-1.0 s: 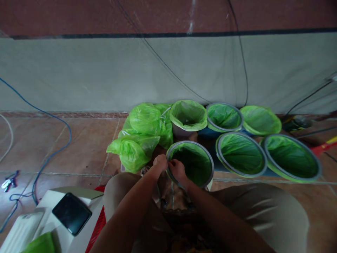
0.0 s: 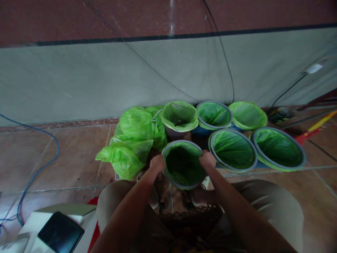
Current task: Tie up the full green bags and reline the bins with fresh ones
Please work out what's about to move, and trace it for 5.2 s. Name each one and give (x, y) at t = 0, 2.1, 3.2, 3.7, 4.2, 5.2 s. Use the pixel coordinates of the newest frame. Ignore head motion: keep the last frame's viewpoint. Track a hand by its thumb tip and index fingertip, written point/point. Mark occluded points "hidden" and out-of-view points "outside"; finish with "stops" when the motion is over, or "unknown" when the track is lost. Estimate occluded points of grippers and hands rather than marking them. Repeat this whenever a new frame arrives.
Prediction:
grey-rimmed bin with green liner: (184, 165) (187, 160) stops
left hand: (164, 161)/(162, 161) (168, 165)/(168, 166) (167, 165)/(167, 165) (168, 165)/(167, 165) (168, 164)/(166, 163) (167, 163)/(165, 161)

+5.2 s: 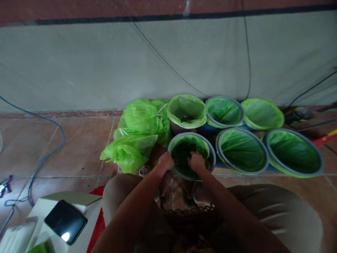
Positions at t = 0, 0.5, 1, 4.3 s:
grey-rimmed bin with green liner: (192, 156) (191, 156) (179, 156) (183, 157)
left hand: (171, 160)/(169, 158) (177, 152)/(175, 148) (191, 164)/(188, 160) (165, 146)/(161, 143)
right hand: (188, 158)/(190, 154) (214, 157)/(215, 158) (195, 169)/(195, 170) (201, 163)/(206, 161)

